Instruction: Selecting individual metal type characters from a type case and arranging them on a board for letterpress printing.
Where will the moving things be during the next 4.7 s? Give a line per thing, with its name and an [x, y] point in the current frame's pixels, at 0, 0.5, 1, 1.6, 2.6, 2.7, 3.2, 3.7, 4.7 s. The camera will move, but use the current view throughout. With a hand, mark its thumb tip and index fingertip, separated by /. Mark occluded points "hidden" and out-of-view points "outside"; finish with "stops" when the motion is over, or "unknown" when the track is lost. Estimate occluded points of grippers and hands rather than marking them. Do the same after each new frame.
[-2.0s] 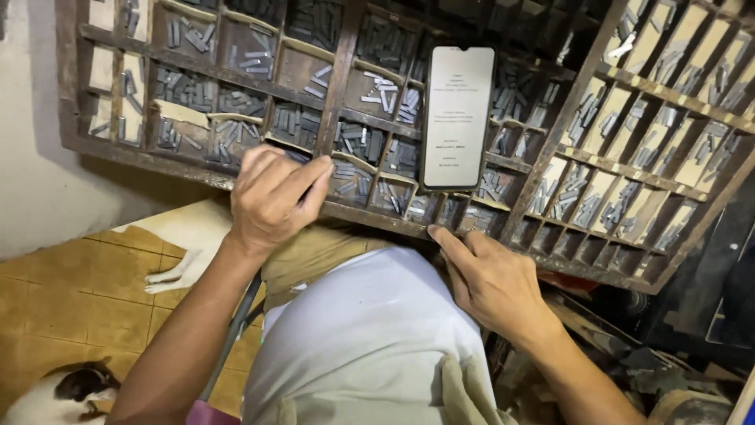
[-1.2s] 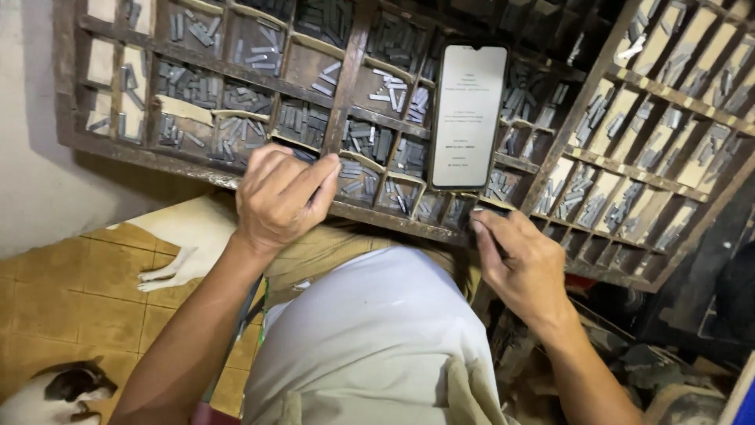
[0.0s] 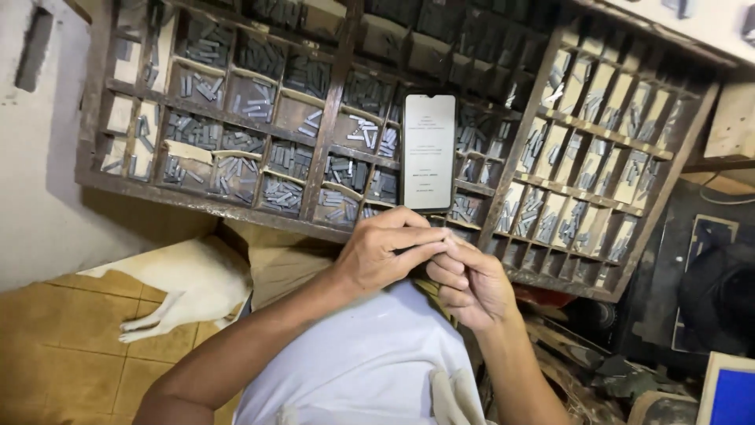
left hand: [439, 243]/[450, 229] [445, 248]/[457, 239] [347, 199]/[356, 196] [349, 195]/[356, 191] [348, 196]/[356, 190] [348, 196]/[356, 190] [391, 227]/[404, 214] [380, 225]/[384, 217] [391, 225]/[411, 216]
right hand: [449, 241]/[437, 239] [455, 245]/[441, 238] [433, 261]/[420, 236] [406, 231]/[421, 235] [415, 241]/[417, 235] [413, 242]/[416, 240] [414, 238]/[412, 239] [408, 231]/[409, 233] [439, 169]/[443, 172]

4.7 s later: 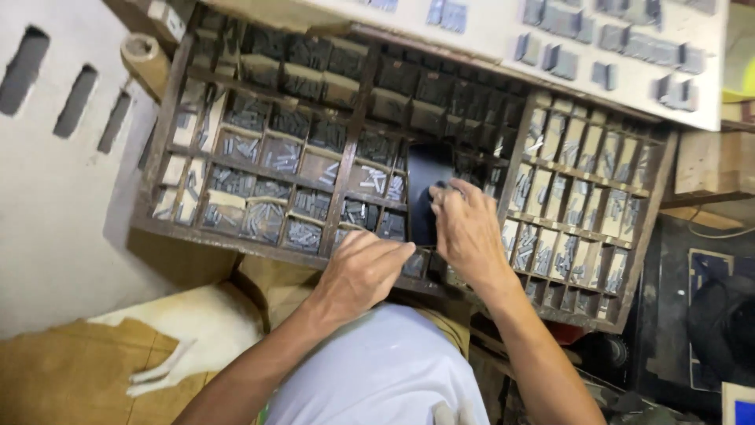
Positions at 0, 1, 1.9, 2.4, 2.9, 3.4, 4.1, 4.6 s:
small metal type piece: hidden [435, 252] hidden hidden [425, 249] [448, 263] [446, 260] hidden
left hand: [399, 258]/[416, 249] [423, 249]/[428, 252] [375, 225]/[378, 227] [374, 223]/[378, 227] [410, 249]/[416, 250] [434, 267]/[447, 259] [436, 260]/[448, 249] [376, 234]/[387, 228]
right hand: [439, 210]/[442, 212] [449, 258]/[443, 248] [436, 211]/[437, 175] [437, 218]/[438, 168] [432, 261]/[438, 241] [448, 271]/[466, 257] [449, 271]/[462, 254] [459, 273]/[454, 266]

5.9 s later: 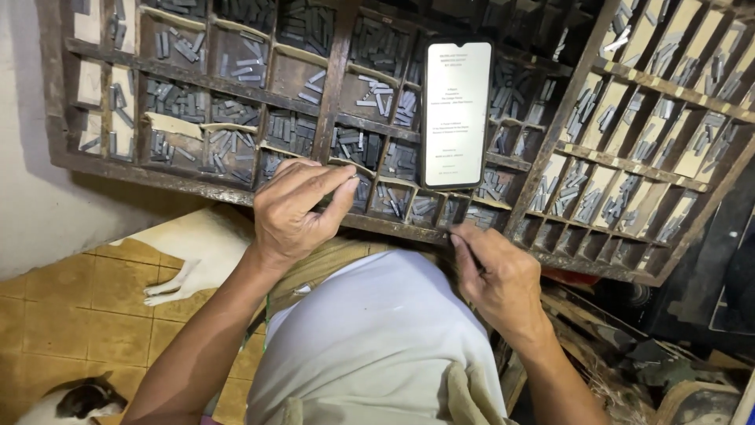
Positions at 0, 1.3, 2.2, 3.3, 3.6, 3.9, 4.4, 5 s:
small metal type piece: hidden hidden [473, 200] [476, 229] [476, 235] [477, 235] outside hidden
left hand: [352, 178]/[355, 173] [350, 179]/[353, 174] [356, 184]/[360, 181] [466, 235]/[478, 230] [467, 251]/[470, 244] [480, 272]/[481, 273] [384, 139]/[421, 118] unknown
right hand: [459, 244]/[455, 238] [426, 223]/[429, 220] [478, 211]/[475, 202] [500, 234]/[488, 212] [482, 240]/[483, 226] [478, 226]/[476, 202] outside outside

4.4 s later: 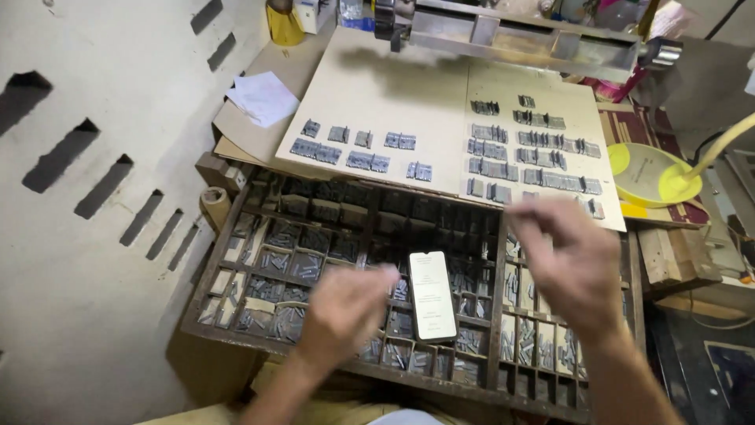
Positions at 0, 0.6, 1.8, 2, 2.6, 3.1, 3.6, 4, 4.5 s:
small metal type piece: [507, 211] hidden hidden hidden hidden hidden hidden [506, 305] [510, 346]
left hand: [385, 284]/[396, 269] [380, 142]/[410, 110] [370, 142]/[401, 122] [384, 154]/[415, 112] [385, 152]/[410, 112] [374, 133]/[410, 97] [354, 122]/[370, 81] [270, 287]/[273, 273] [264, 297]/[268, 284]
right hand: [508, 223]/[501, 210] [419, 152]/[429, 140] [424, 157]/[411, 122] [419, 155]/[410, 119] [403, 152]/[405, 108] [414, 130]/[404, 115] [466, 138]/[460, 105] [515, 319]/[512, 307] [513, 352]/[510, 343]

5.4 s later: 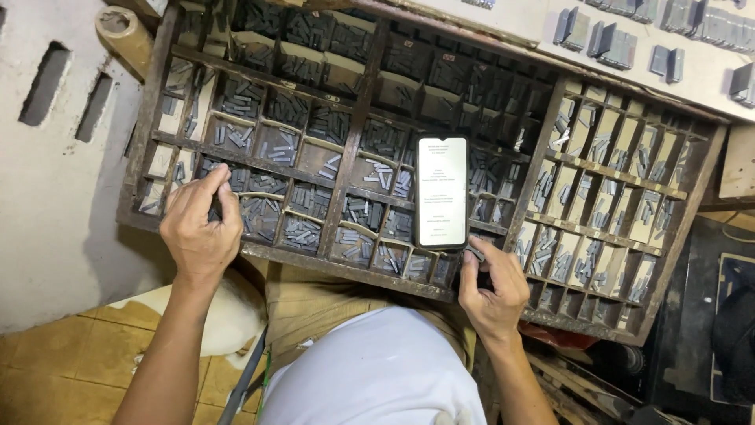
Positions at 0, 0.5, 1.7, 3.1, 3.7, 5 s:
small metal type piece: [472, 248] [545, 261] hidden outside outside outside
left hand: [221, 183]/[228, 168] [219, 184]/[226, 168] [225, 150]/[221, 129] outside outside outside
right hand: [473, 251]/[473, 238] [552, 265]/[551, 257] outside outside outside outside

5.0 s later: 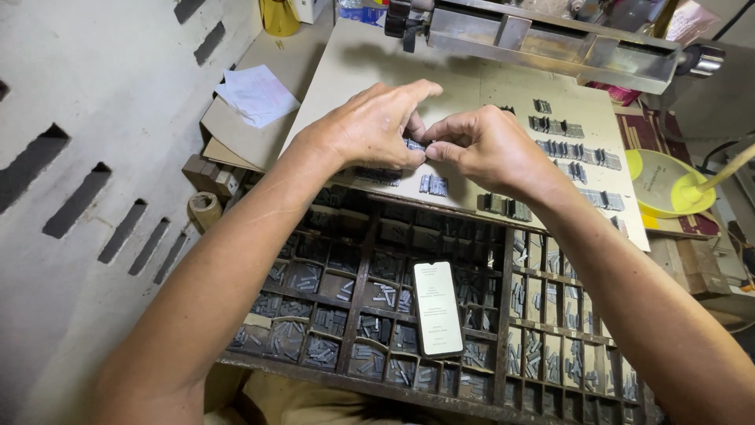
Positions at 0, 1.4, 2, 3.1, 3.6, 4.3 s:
small metal type piece: [425, 145] [419, 145] [422, 147] [411, 152] [412, 151] [431, 144]
left hand: [415, 159]/[440, 95] [394, 157]/[428, 90] [391, 158]/[428, 93] [389, 159]/[428, 82] stops
right hand: [429, 153]/[422, 144] [418, 154]/[414, 147] [427, 140]/[425, 161] [413, 162]/[411, 162] [415, 165]/[412, 155] [439, 149]/[435, 149]

